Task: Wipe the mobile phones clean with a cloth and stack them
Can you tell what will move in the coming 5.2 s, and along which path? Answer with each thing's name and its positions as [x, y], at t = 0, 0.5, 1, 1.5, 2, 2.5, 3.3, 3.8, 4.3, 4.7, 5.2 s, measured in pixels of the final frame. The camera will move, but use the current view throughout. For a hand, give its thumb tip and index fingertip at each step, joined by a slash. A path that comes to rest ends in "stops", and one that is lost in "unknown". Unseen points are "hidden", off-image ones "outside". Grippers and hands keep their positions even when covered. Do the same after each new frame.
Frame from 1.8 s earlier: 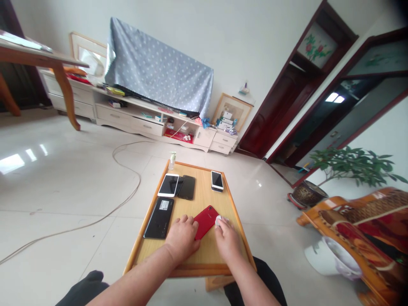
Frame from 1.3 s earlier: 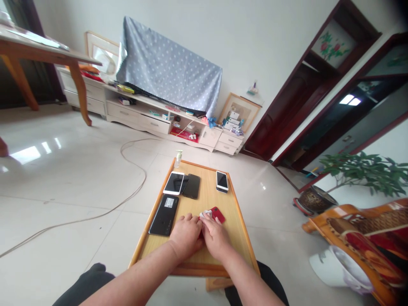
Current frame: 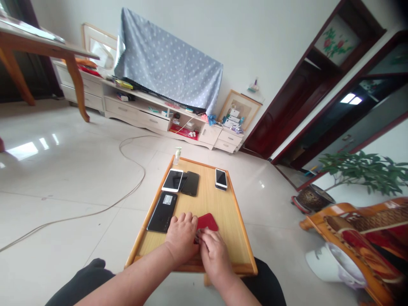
red smartphone: [205, 224] [202, 223] [202, 223] [201, 225] [213, 216] [208, 223] [204, 223] [206, 225] [210, 222] [211, 224] [206, 225]
small white cloth: [198, 236] [205, 226] [213, 218] [210, 215] [205, 219] [206, 233] [213, 221] [219, 220] [224, 218] [227, 218] [223, 221]
left hand: [199, 239]/[196, 224] [195, 238]/[195, 224] [196, 238]/[196, 224] [197, 238]/[197, 226] [197, 235]/[198, 225] [198, 238]/[197, 226] [199, 238]/[194, 219] [196, 241]/[194, 221] [196, 231]/[199, 223] stops
right hand: [207, 238]/[200, 233] [210, 234]/[205, 222] [213, 230]/[208, 218] [209, 225]/[206, 215] [206, 230]/[202, 217] [208, 244]/[205, 230] [212, 230]/[215, 218] [222, 221]/[219, 222] unknown

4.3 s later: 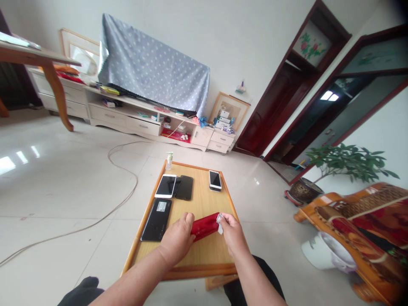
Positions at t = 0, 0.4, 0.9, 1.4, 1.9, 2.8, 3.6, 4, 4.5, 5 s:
red smartphone: [204, 226] [205, 228] [200, 229] [195, 230] [198, 231] [200, 227] [201, 223] [199, 223] [198, 223] [203, 224]
small white cloth: [217, 221] [221, 219] [216, 224] [202, 229] [207, 225] [216, 220] [207, 224] [211, 220] [208, 214] [212, 212]
left hand: [190, 237]/[193, 228] [190, 234]/[194, 231] [188, 235]/[188, 235] [191, 234]/[189, 237] [192, 234]/[190, 236] [191, 232]/[189, 233] [191, 228]/[189, 228] [193, 238]/[191, 220] [191, 237]/[191, 217] [196, 236]/[196, 217]

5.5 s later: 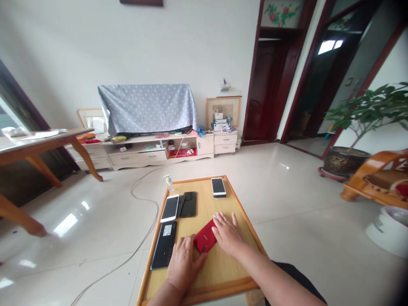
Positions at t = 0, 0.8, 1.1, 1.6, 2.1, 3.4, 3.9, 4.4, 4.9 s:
red smartphone: [207, 235] [212, 230] [218, 225] [219, 227] [219, 228] [217, 225] [215, 230] stops
small white cloth: hidden hidden [212, 230] [220, 234] [221, 230] [214, 225] [226, 220] [224, 223] [223, 224]
left hand: [202, 253]/[198, 238] [210, 247]/[206, 232] [211, 248]/[207, 233] [214, 248]/[210, 233] [213, 248]/[209, 233] [210, 247]/[206, 232] [208, 251]/[206, 234] stops
right hand: [213, 230]/[210, 219] [215, 229]/[210, 220] [215, 239]/[209, 227] [225, 247]/[217, 235] [224, 242]/[216, 233] [215, 236]/[210, 225] [229, 221]/[224, 219] [227, 218]/[228, 217] [226, 221]/[227, 224]

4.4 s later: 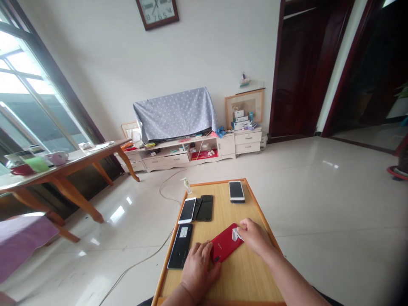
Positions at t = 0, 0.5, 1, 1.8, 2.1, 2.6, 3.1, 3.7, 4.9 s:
red smartphone: [225, 243] [224, 243] [224, 242] [230, 243] [233, 243] [236, 241] [239, 241] [243, 240] [242, 239]
small white cloth: [236, 234] [234, 235] [237, 235] [242, 241] [245, 239] [242, 240] [249, 240] [258, 233] [268, 226]
left hand: [215, 263]/[215, 245] [217, 262]/[216, 244] [216, 262]/[214, 243] [227, 258]/[217, 244] [233, 260]/[220, 243] [236, 238]/[232, 242] unknown
right hand: [239, 228]/[241, 228] [238, 232]/[240, 236] [242, 230]/[245, 236] [245, 235]/[249, 238] [248, 234]/[250, 236] [247, 236]/[249, 239] [255, 234]/[256, 239] [265, 228]/[264, 233] [271, 218]/[267, 219]

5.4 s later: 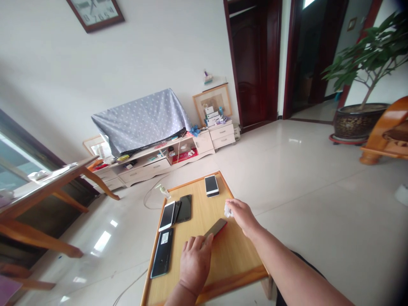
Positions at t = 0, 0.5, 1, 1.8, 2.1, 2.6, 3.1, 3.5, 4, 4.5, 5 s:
red smartphone: [214, 231] [213, 236] [209, 241] [203, 242] [202, 242] [202, 243] [202, 241] [203, 240] [204, 238] [200, 237] [201, 241]
small white cloth: [228, 210] [220, 225] [217, 223] [207, 234] [206, 236] [205, 229] [207, 225] [209, 227] [214, 227] [191, 253] [209, 225]
left hand: [207, 248]/[214, 236] [213, 253]/[218, 243] [201, 261]/[192, 236] [198, 261]/[189, 236] [197, 260]/[189, 237] [197, 261]/[188, 236] [198, 261]/[187, 235] [199, 260]/[189, 236] [199, 260]/[190, 238] [192, 264]/[184, 237] [197, 263]/[186, 236]
right hand: [229, 203]/[226, 203] [223, 222]/[221, 222] [219, 222]/[216, 220] [212, 225]/[209, 223] [207, 231]/[205, 234] [206, 224]/[208, 229] [208, 221]/[209, 224] [210, 224]/[212, 227] [215, 225]/[216, 228] [193, 253]/[194, 257] [211, 220]/[213, 222]

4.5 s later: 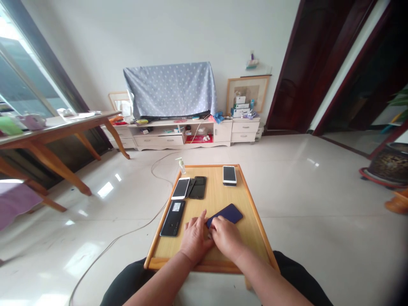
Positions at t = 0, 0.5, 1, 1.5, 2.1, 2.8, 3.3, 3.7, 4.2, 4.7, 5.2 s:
red smartphone: [224, 217] [223, 220] [227, 217] [229, 217] [224, 214] [211, 216] [213, 212] [211, 210] [213, 208] [223, 178] [221, 166]
small white cloth: [212, 227] [230, 210] [223, 230] [240, 213] [245, 215] hidden hidden hidden hidden [245, 218] [245, 218]
left hand: [211, 237]/[207, 211] [216, 238]/[209, 211] [218, 236]/[213, 215] [218, 234]/[213, 216] [209, 227]/[207, 214] [197, 228]/[202, 226] [194, 227]/[200, 223] [194, 227]/[200, 224] [195, 225]/[200, 223] [196, 224]/[200, 223] [195, 225]/[199, 220]
right hand: [214, 228]/[214, 231] [234, 205]/[235, 208] [231, 222]/[232, 223] [250, 209]/[250, 212] [250, 211]/[248, 207] [221, 225]/[212, 208] [216, 220]/[216, 206] [211, 228]/[211, 196] [213, 221]/[215, 193] [219, 183]/[227, 181] [217, 168]/[226, 165]

